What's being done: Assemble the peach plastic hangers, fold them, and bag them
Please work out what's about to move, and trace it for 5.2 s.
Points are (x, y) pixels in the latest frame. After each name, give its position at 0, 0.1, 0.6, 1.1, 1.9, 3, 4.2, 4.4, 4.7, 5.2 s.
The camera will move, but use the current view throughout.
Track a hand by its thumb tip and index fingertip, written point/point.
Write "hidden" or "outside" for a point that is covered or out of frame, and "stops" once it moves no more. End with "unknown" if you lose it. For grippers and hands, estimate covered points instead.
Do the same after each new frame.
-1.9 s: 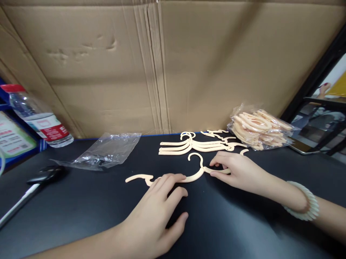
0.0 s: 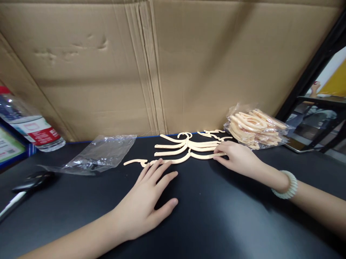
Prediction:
peach hanger end piece: (224, 137) (224, 137) (224, 137) (224, 137) hidden (218, 140) (179, 176) (175, 177) (162, 170) (157, 168)
left hand: (172, 197)/(178, 174) (172, 194)/(176, 170) (171, 192)/(174, 171) (172, 198)/(181, 185) (172, 198)/(182, 186) (172, 199)/(182, 186) (183, 183)/(183, 176) (183, 182)/(182, 184) (168, 168)/(167, 176) (171, 172)/(169, 178)
right hand: (217, 155)/(217, 156) (217, 155)/(217, 156) (217, 155)/(216, 156) (227, 137)/(222, 133) (218, 143)/(215, 144) (220, 142)/(219, 142) (191, 190)/(190, 188) (188, 194)/(186, 189) (211, 147)/(208, 149) (213, 146)/(213, 148)

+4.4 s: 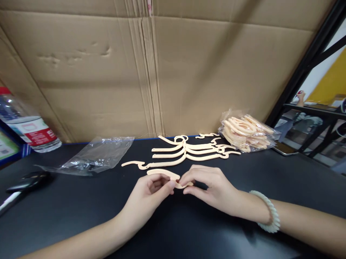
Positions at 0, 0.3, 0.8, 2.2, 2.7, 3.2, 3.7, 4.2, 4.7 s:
peach plastic hanger: (184, 149) (184, 149) (184, 144) (200, 145) (199, 146) (196, 148) (191, 147) stops
peach hanger end piece: (171, 176) (159, 169) (154, 168) (147, 159) (148, 157) (147, 158) (144, 160) stops
left hand: (178, 181)/(177, 184) (164, 167)/(164, 176) (167, 171)/(165, 177) (160, 166)/(155, 168) (160, 168)/(154, 170) (159, 175)/(150, 175) (157, 171)/(148, 172) (157, 170)/(149, 170) (156, 176)/(147, 174)
right hand: (183, 192)/(181, 188) (205, 149)/(203, 151) (207, 149)/(207, 150) (222, 149)/(220, 151) (222, 149)/(218, 150) (220, 149)/(215, 151) (219, 149)/(214, 150) stops

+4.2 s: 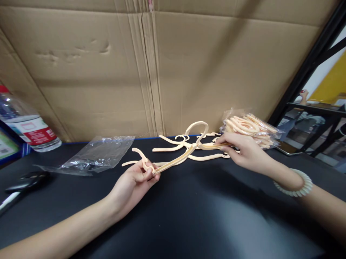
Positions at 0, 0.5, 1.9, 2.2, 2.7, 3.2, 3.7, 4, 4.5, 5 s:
peach plastic hanger: (194, 146) (192, 147) (189, 163) (191, 158) stops
peach hanger end piece: (144, 159) (144, 160) (141, 175) (143, 171) (142, 166) (144, 166) (140, 167) stops
left hand: (157, 170)/(150, 171) (157, 176)/(148, 174) (173, 215)/(186, 213) (173, 207)/(183, 193) (172, 205)/(181, 185) stops
right hand: (223, 146)/(217, 148) (223, 147)/(216, 148) (209, 167)/(207, 167) (213, 163)/(213, 166) (212, 160)/(211, 159) (214, 158)/(209, 158) (223, 146)/(221, 149) (226, 144)/(224, 148) (226, 150)/(224, 154) (226, 142)/(221, 145)

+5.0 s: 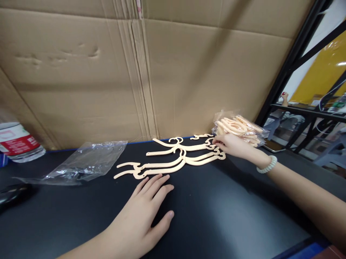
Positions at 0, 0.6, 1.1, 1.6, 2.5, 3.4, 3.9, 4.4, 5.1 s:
peach plastic hanger: (178, 146) (178, 146) (178, 146) (178, 146) (187, 119) (201, 155) (206, 155) (204, 158) (207, 159)
peach hanger end piece: (196, 137) (197, 137) (198, 130) (170, 174) (138, 169) (139, 173) (141, 172) stops
left hand: (168, 210)/(176, 190) (167, 209)/(176, 190) (167, 209)/(175, 191) (173, 188)/(171, 192) (161, 178)/(155, 177) (157, 174)/(152, 179) (156, 178)/(152, 181) stops
right hand: (217, 143)/(213, 146) (199, 139)/(199, 135) (196, 127)/(196, 130) (168, 171)/(170, 171) (192, 133)/(195, 132) (205, 158)/(207, 164) (208, 158)/(207, 161) (208, 159)/(206, 162) (208, 161)/(206, 163)

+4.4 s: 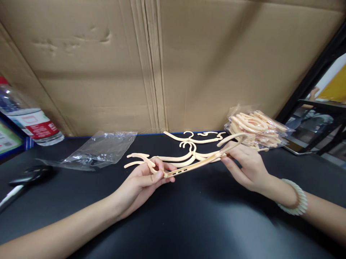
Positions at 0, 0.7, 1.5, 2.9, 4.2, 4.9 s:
peach plastic hanger: (219, 154) (223, 156) (217, 166) (199, 166) (199, 157) (198, 156)
peach hanger end piece: (150, 163) (151, 162) (147, 164) (146, 176) (150, 164) (150, 163)
left hand: (166, 172)/(162, 175) (165, 172)/(162, 176) (169, 173)/(158, 175) (180, 219)/(189, 218) (178, 206)/(186, 194) (178, 204)/(186, 192)
right hand: (223, 156)/(220, 159) (224, 158)/(221, 160) (221, 166)/(218, 168) (212, 167)/(211, 170) (210, 162)/(206, 155) (210, 162)/(203, 157)

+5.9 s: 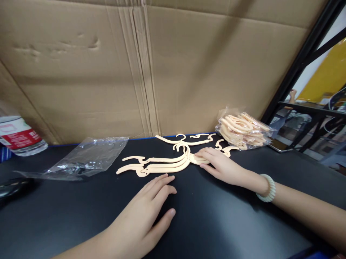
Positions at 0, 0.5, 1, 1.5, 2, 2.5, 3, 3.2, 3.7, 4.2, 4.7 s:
peach plastic hanger: (181, 142) (181, 142) (181, 142) (181, 142) (181, 142) (180, 142) (191, 129) (202, 141) (207, 154) stops
peach hanger end piece: (139, 169) (138, 169) (131, 171) stops
peach hanger end piece: (198, 135) (198, 135) (197, 135) (188, 131) (152, 178) (146, 172) (142, 166) (139, 171) (137, 164) (143, 161) (144, 161)
left hand: (169, 208)/(179, 196) (170, 208)/(179, 196) (168, 209)/(178, 197) (169, 207)/(177, 196) (163, 178)/(162, 191) (163, 178)/(160, 182) (159, 176)/(157, 181) (159, 177)/(157, 180) (155, 171)/(153, 176) (156, 171)/(155, 176) (157, 172)/(156, 174)
right hand: (201, 164)/(194, 159) (203, 160)/(196, 155) (198, 135)/(195, 136) (191, 130)/(186, 132) (162, 190)/(164, 187) (195, 143)/(193, 144) (203, 138)/(202, 135) (213, 147)/(207, 148) (211, 161)/(215, 168) stops

